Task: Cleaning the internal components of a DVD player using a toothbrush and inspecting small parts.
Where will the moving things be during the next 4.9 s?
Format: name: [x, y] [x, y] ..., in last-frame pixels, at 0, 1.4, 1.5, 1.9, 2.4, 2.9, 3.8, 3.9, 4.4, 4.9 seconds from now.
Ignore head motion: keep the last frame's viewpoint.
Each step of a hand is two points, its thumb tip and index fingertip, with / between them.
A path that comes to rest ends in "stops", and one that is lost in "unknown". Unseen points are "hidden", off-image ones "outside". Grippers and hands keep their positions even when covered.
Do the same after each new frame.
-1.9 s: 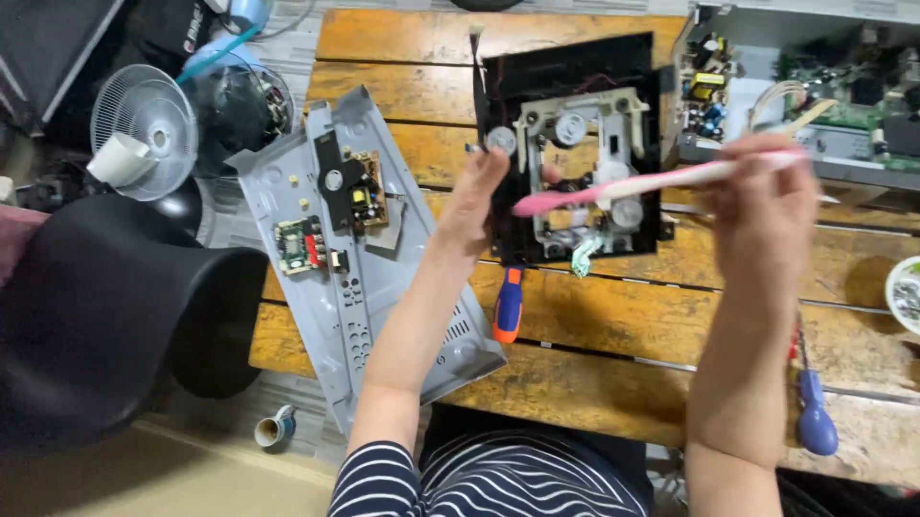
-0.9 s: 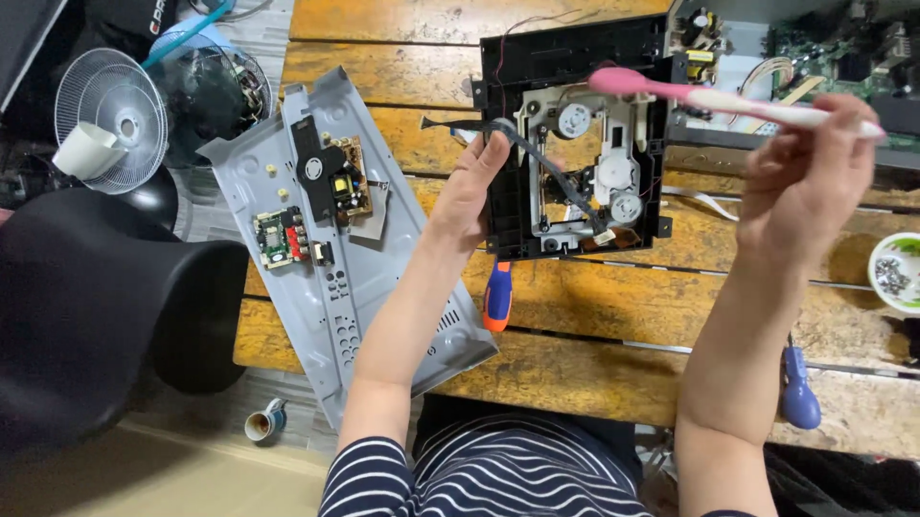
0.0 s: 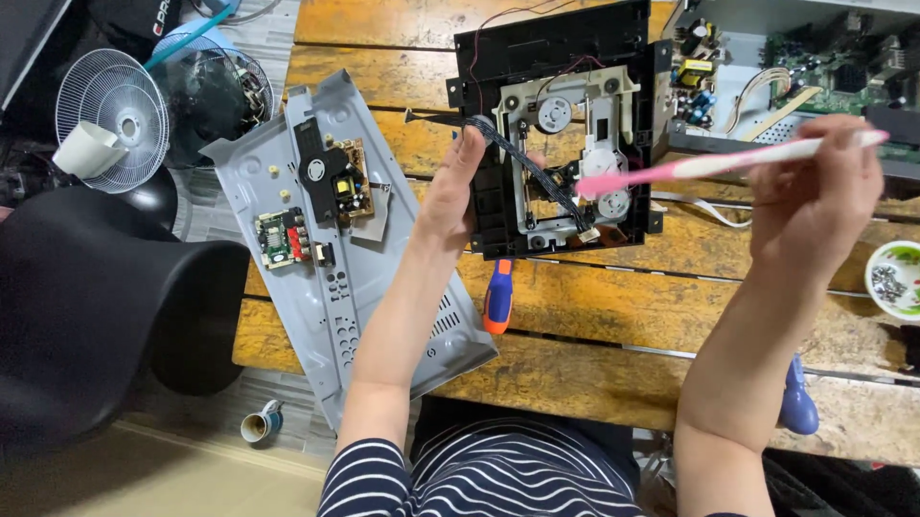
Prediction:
black DVD drive mechanism: [558, 132] [549, 133] [547, 131] [554, 137] [562, 139] [563, 139] [549, 126] [555, 129] [563, 132] [590, 145]
pink and white toothbrush: [730, 161] [797, 144] [772, 171] [754, 194] [711, 179] [797, 120] [792, 223] [744, 231] [654, 226] [678, 204]
left hand: [476, 132]/[514, 159] [455, 124]/[526, 161] [455, 124]/[526, 162] [463, 130]/[526, 162] [474, 136]/[483, 135] [475, 130]/[530, 161] [457, 125]/[527, 155] [462, 129]/[525, 149] [512, 117]/[519, 133] [541, 141]/[513, 140]
right hand: [847, 130]/[809, 138] outside/[894, 137] [918, 134]/[867, 131] [892, 148]/[847, 147] [836, 151]/[798, 147] [919, 142]/[880, 131] outside [806, 160]/[779, 157] [617, 192]/[609, 165] [633, 205]/[638, 177]

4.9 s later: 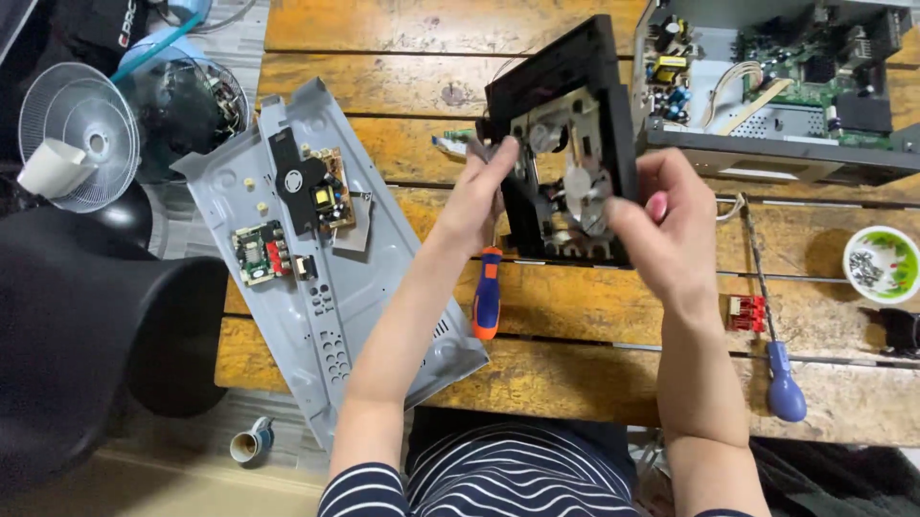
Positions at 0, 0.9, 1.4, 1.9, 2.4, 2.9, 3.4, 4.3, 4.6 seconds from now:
black DVD drive mechanism: [566, 149] [509, 150] [468, 131] [451, 117] [462, 107] [472, 111] [490, 122] [502, 130] [514, 136]
pink and white toothbrush: [655, 207] [715, 278] [784, 120] [655, 120] [644, 142] [660, 148] [662, 134] [682, 122] [606, 202]
left hand: [517, 146]/[490, 145] [465, 150]/[522, 130] [411, 135]/[458, 119] [401, 132]/[464, 109] [414, 149]/[475, 105] [403, 136]/[455, 88] [415, 145]/[510, 108] [417, 140]/[501, 100] [430, 133]/[492, 110]
right hand: [611, 210]/[615, 181] [731, 286]/[679, 258] [916, 180]/[876, 149] [736, 123]/[718, 115] [717, 117]/[708, 116] [748, 112]/[733, 113] [743, 106]/[727, 106] [754, 104]/[755, 109] [672, 134]/[655, 148]

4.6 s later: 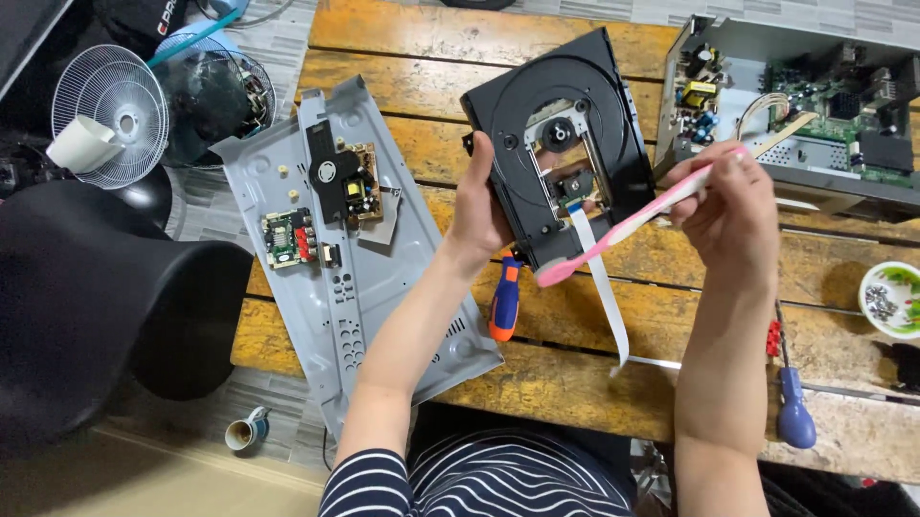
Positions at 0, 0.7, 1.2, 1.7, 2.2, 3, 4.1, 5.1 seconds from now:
black DVD drive mechanism: [559, 146] [585, 174] [578, 164] [573, 160] [575, 159] [566, 174] [514, 130] [544, 134]
pink and white toothbrush: [644, 215] [648, 160] [684, 156] [715, 141] [686, 157] [750, 142] [748, 105] [580, 156]
left hand: [481, 136]/[538, 121] [517, 166]/[578, 157] [525, 166]/[527, 202] [522, 165]/[563, 150] [523, 163]/[585, 149] [491, 157]/[535, 147] [415, 123]/[482, 105] [553, 176]/[555, 153]
right hand: [715, 155]/[697, 168] [731, 145]/[735, 155] [769, 145]/[778, 147] [807, 135]/[804, 142] [781, 140]/[783, 144] [851, 137]/[839, 146] [812, 135]/[812, 142] [627, 200]/[615, 186]

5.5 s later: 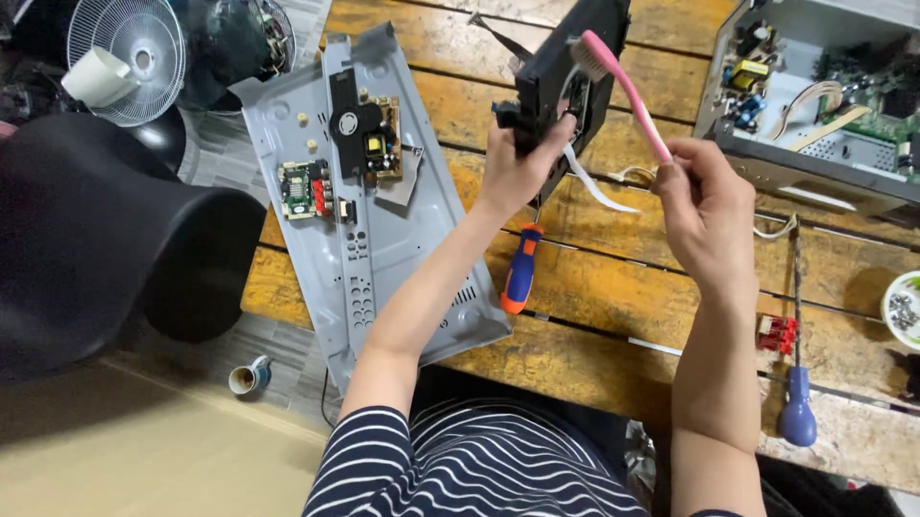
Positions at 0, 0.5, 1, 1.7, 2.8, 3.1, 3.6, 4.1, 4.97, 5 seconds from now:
black DVD drive mechanism: [569, 89] [569, 95] [579, 91] [597, 79] [610, 101] [610, 89] [672, 56] [588, 64] [554, 45] [552, 45]
pink and white toothbrush: [640, 115] [636, 119] [640, 129] [708, 115] [788, 92] [744, 85] [809, 91] [672, 96] [690, 106] [687, 108]
left hand: [570, 123]/[576, 119] [555, 109]/[569, 100] [571, 113]/[557, 135] [572, 131]/[561, 95] [595, 126]/[627, 122] [617, 149]/[647, 136] [544, 117]/[476, 46] [563, 114]/[548, 105] [539, 95]/[531, 74] [538, 94]/[527, 70]
right hand: [667, 167]/[657, 153] [665, 166]/[661, 155] [659, 180]/[649, 163] [721, 171]/[719, 148] [755, 141]/[735, 134] [680, 146]/[689, 144] [717, 136]/[732, 142] [632, 158]/[654, 145] [714, 155]/[706, 134] [719, 154]/[710, 132]

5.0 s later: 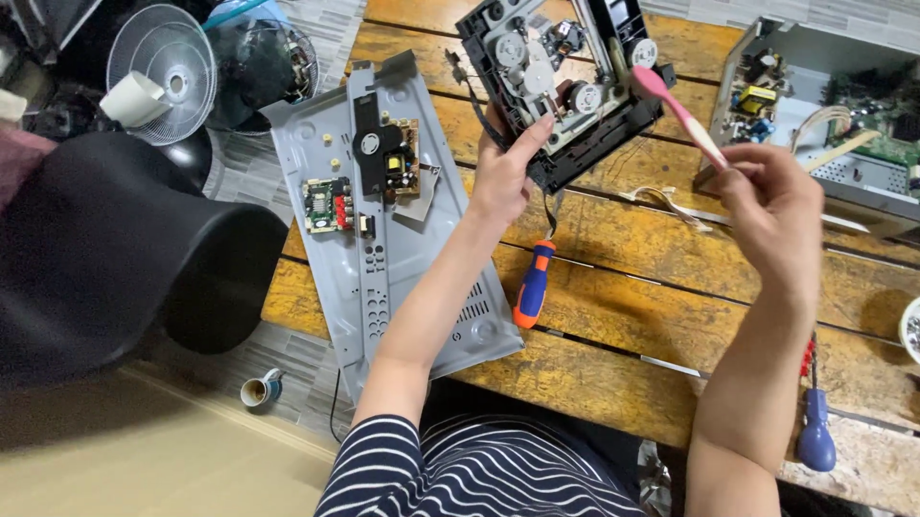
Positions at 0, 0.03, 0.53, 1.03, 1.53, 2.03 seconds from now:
black DVD drive mechanism: [566, 75] [565, 74] [587, 96] [593, 98] [614, 112] [630, 118]
pink and white toothbrush: [697, 132] [695, 134] [672, 189] [674, 180] [665, 175] [691, 146]
left hand: [552, 120]/[544, 101] [551, 120]/[541, 97] [537, 112]/[544, 104] [536, 106]/[548, 103] [539, 119]/[597, 107] [569, 139]/[575, 124]
right hand: [722, 178]/[713, 158] [727, 178]/[717, 157] [730, 204]/[730, 191] [742, 178]/[743, 173] [733, 173]/[729, 165] [782, 164]/[771, 157]

